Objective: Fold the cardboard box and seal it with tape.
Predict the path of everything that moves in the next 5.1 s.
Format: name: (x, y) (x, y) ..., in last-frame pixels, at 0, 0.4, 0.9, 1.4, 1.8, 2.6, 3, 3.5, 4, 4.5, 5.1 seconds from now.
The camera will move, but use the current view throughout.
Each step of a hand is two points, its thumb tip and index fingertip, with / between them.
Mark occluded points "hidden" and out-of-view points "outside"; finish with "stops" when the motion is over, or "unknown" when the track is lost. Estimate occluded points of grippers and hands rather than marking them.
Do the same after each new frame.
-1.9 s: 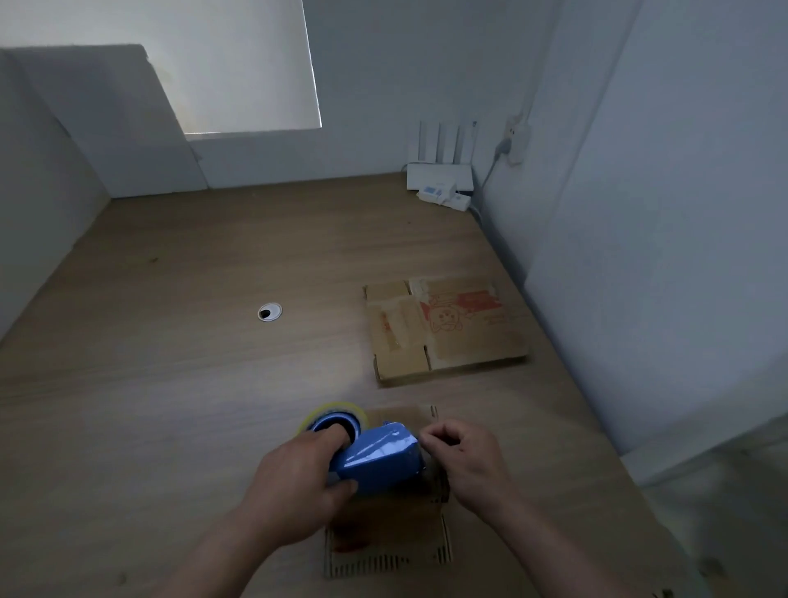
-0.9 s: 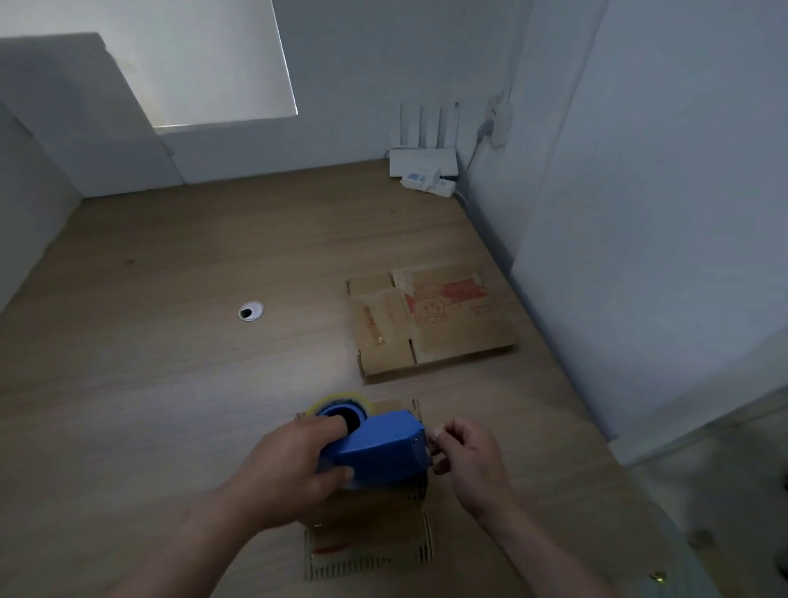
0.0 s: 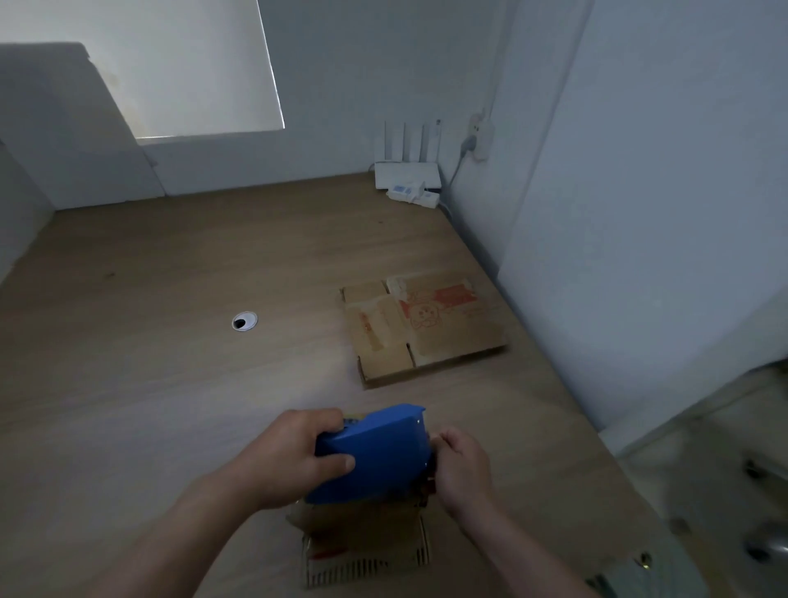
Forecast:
blue tape dispenser with tape roll: (372, 454) (363, 460) (345, 458) (330, 460) (337, 447) (342, 445) (220, 457) (205, 476) (238, 466) (264, 474) (205, 506)
small brown cardboard box: (364, 520) (364, 520) (364, 520) (364, 520) (364, 520) (353, 500) (360, 477) (348, 483) stops
left hand: (352, 455)/(344, 452) (351, 489)/(351, 444) (337, 494)/(315, 467) (322, 470)/(300, 465) (365, 432)/(337, 435) (369, 426)/(343, 430) (231, 444)/(209, 454) (214, 461)/(196, 469) (257, 448)/(219, 442) (269, 450)/(244, 453) (210, 523)/(186, 513)
right hand: (433, 437)/(425, 450) (423, 442)/(415, 456) (421, 445)/(415, 459) (433, 438)/(423, 456) (437, 451)/(427, 464) (414, 428)/(422, 407) (422, 433)/(427, 412) (408, 435)/(412, 414) stops

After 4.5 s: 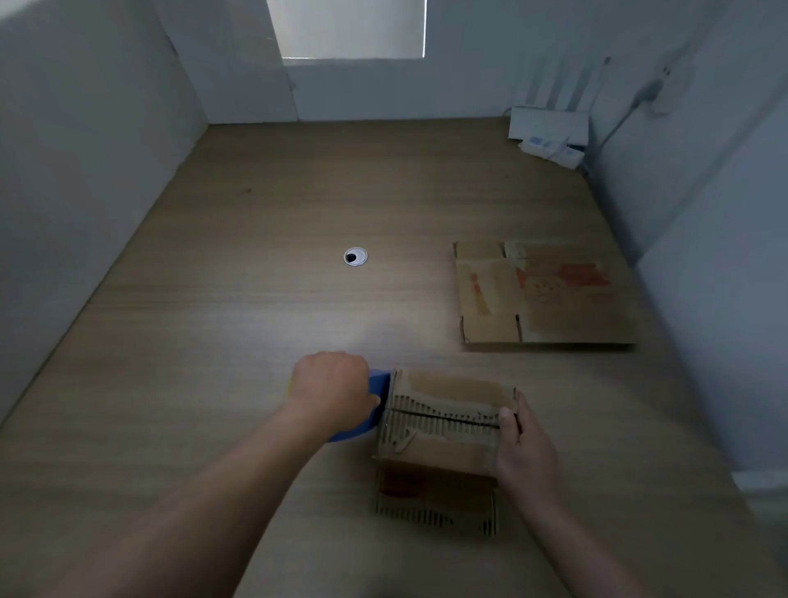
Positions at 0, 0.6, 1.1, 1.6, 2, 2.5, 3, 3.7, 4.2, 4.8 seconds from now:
blue tape dispenser with tape roll: (362, 404) (307, 415) (298, 430) (298, 430) (298, 430) (307, 419) (323, 401) (407, 357) (423, 359) (378, 341)
small brown cardboard box: (443, 438) (444, 439) (451, 436) (478, 422) (474, 427) (466, 428) (460, 431) (461, 441) stops
left hand: (375, 385)/(352, 381) (315, 433)/(296, 418) (407, 390)/(411, 399) (452, 359)/(402, 330) (477, 425)/(427, 379) (335, 446)/(296, 420) (325, 433)/(313, 419) (393, 403)/(396, 373) (409, 394)/(406, 376) (399, 309)/(354, 331)
right hand: (506, 410)/(515, 389) (509, 409)/(518, 388) (505, 410)/(520, 379) (511, 454)/(540, 455) (497, 401)/(511, 365) (489, 398)/(504, 361) (491, 393)/(505, 353) (484, 385)/(462, 350) (501, 349)/(492, 345) (560, 350)/(558, 366)

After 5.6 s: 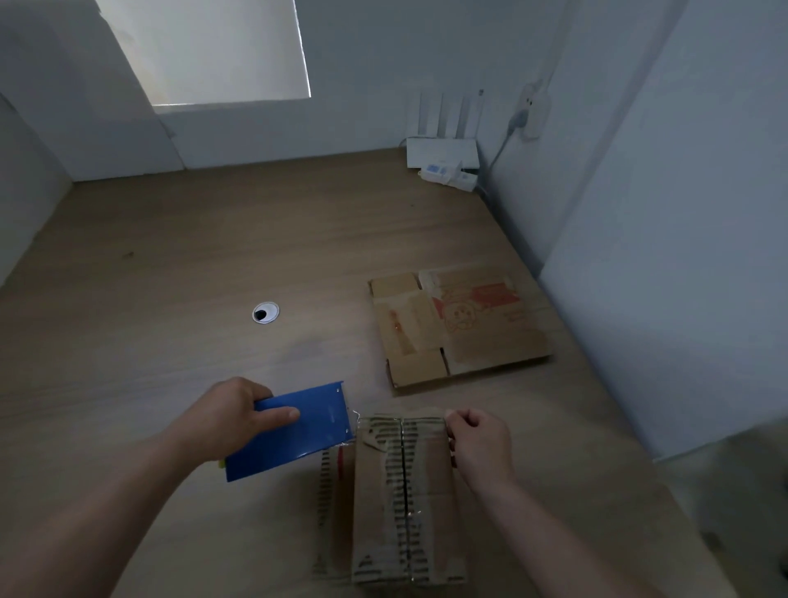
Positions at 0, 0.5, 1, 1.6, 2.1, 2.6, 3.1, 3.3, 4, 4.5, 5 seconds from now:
blue tape dispenser with tape roll: (289, 430) (291, 432) (260, 450) (295, 477) (249, 495) (249, 499) (248, 498) (250, 500) (241, 508) (239, 508) (232, 513)
small brown cardboard box: (400, 499) (395, 501) (396, 511) (399, 514) (400, 509) (386, 479) (387, 494) (373, 491) (402, 486) (399, 506) (388, 497)
left hand: (295, 405)/(277, 423) (299, 408)/(280, 424) (260, 428)/(238, 450) (314, 440)/(275, 453) (268, 526)/(246, 520) (268, 516)/(248, 503) (265, 515)/(247, 497) (265, 521)/(246, 503) (256, 528)/(240, 505) (253, 532)/(237, 517) (248, 535)/(231, 517)
right hand: (446, 415)/(440, 426) (408, 416)/(425, 384) (405, 425)/(417, 389) (402, 427)/(413, 394) (402, 425)/(412, 399) (443, 427)/(474, 472) (449, 460)/(476, 406) (405, 438)/(428, 405) (452, 443)/(486, 457) (320, 524)/(334, 469) (408, 506)/(439, 426)

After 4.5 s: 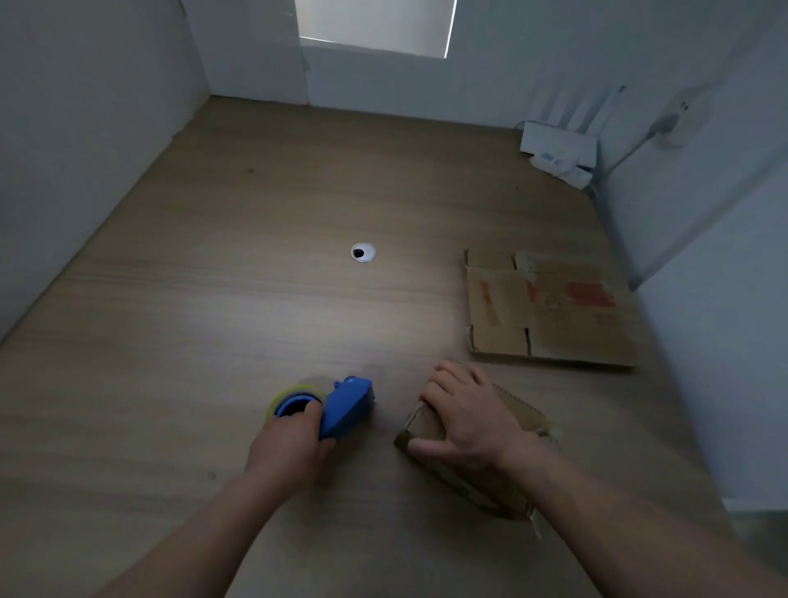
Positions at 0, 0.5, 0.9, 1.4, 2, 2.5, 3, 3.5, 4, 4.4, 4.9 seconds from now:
blue tape dispenser with tape roll: (327, 408) (321, 410) (325, 410) (326, 394) (394, 387) (365, 403) (372, 417) (383, 414) (349, 437) (370, 426) (319, 416)
small brown cardboard box: (474, 450) (470, 438) (468, 436) (485, 463) (506, 462) (506, 462) (506, 462) (511, 452) (489, 455) (489, 460) (482, 469)
left hand: (334, 433)/(322, 416) (329, 434)/(316, 415) (331, 433)/(317, 417) (303, 395)/(302, 397) (372, 386)/(361, 384) (369, 380)/(322, 404) (373, 391)/(342, 421) (378, 389)/(358, 417) (346, 413)/(317, 443) (374, 392)/(345, 416) (327, 437)/(311, 432)
right hand: (405, 440)/(418, 401) (499, 447)/(533, 390) (507, 448)/(535, 406) (489, 397)/(496, 372) (445, 374)/(434, 355) (497, 353)/(507, 363) (491, 365)/(494, 373) (504, 351)/(525, 325) (480, 379)/(476, 356) (480, 377)/(475, 357) (480, 384)/(482, 365)

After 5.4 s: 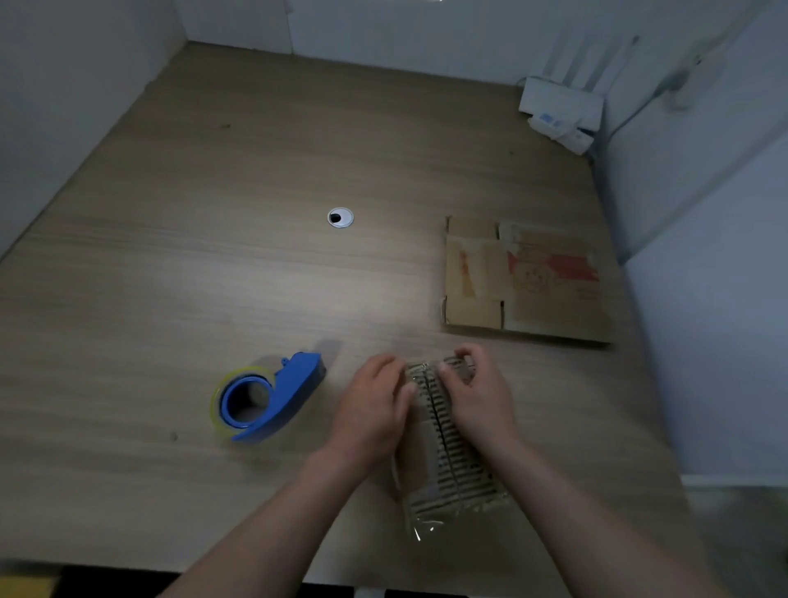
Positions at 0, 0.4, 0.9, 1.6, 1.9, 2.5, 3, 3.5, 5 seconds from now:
small brown cardboard box: (443, 444) (446, 438) (443, 438) (428, 463) (424, 461) (428, 461) (461, 453) (478, 459) (449, 494)
left hand: (410, 380)/(401, 363) (408, 342)/(407, 378) (416, 345)/(411, 359) (417, 404)/(385, 347) (394, 512)/(395, 428) (395, 504)/(395, 428) (407, 469)/(376, 397) (419, 402)/(417, 415) (433, 442)/(374, 396)
right hand: (439, 364)/(451, 352) (448, 350)/(446, 374) (445, 348)/(447, 375) (445, 450)/(458, 400) (432, 473)/(461, 409) (434, 525)/(455, 432) (429, 515)/(482, 438) (490, 464)/(499, 409) (507, 483)/(505, 483)

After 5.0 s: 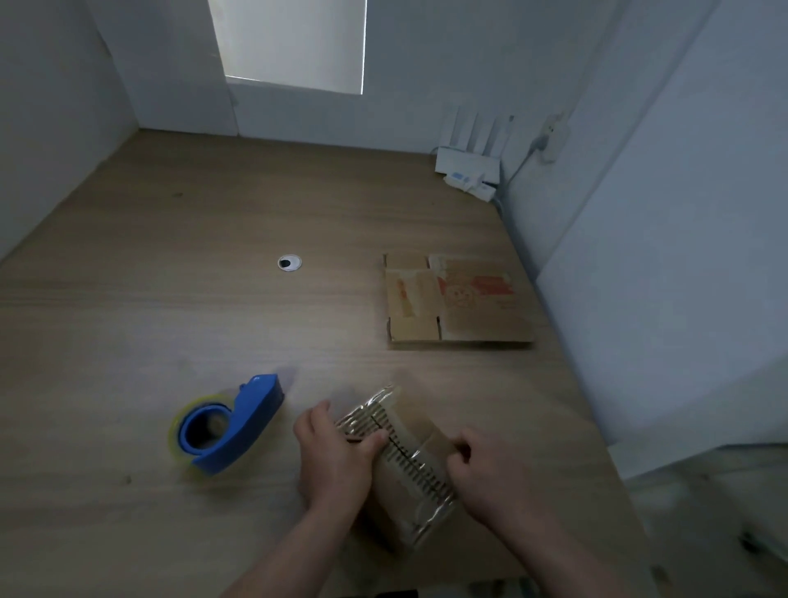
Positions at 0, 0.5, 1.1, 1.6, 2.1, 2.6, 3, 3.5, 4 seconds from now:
small brown cardboard box: (400, 466) (399, 455) (398, 450) (396, 466) (392, 471) (422, 387) (416, 495) (409, 474) (307, 554)
left hand: (384, 429)/(328, 398) (382, 418)/(353, 392) (342, 392)/(353, 401) (374, 391)/(367, 384) (361, 392)/(336, 375) (332, 318)/(368, 342) (385, 487)/(383, 494) (380, 526)/(381, 512) outside/(192, 575)
right hand: (451, 455)/(451, 459) (401, 377)/(409, 391) (396, 375)/(386, 385) (402, 382)/(409, 403) (412, 380)/(400, 401) (495, 317)/(453, 360) (457, 461)/(448, 469) (453, 477)/(445, 507) (367, 510)/(344, 452)

